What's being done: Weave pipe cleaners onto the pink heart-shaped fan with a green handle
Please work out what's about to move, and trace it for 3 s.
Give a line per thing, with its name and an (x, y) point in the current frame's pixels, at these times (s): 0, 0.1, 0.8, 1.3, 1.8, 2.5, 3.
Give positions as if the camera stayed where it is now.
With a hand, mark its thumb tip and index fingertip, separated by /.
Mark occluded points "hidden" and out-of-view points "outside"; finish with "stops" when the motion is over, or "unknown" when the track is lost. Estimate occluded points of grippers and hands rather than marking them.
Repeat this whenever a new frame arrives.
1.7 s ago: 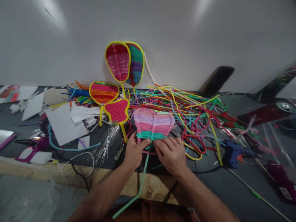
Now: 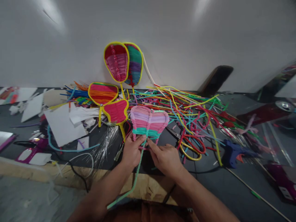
pink heart-shaped pipe cleaner fan with green handle: (148, 124) (150, 123) (151, 125) (158, 127) (160, 129) (161, 130) (160, 132)
left hand: (148, 135)/(143, 132) (149, 135)/(144, 132) (151, 137)/(145, 132) (153, 142)/(152, 134) (152, 140)/(152, 136) (146, 137)/(146, 142) (145, 136)/(143, 144)
right hand: (152, 149)/(147, 140) (152, 150)/(147, 139) (160, 136)/(160, 137) (157, 140)/(156, 139) (157, 141)/(155, 139) (157, 142)/(155, 138) (156, 145)/(154, 139)

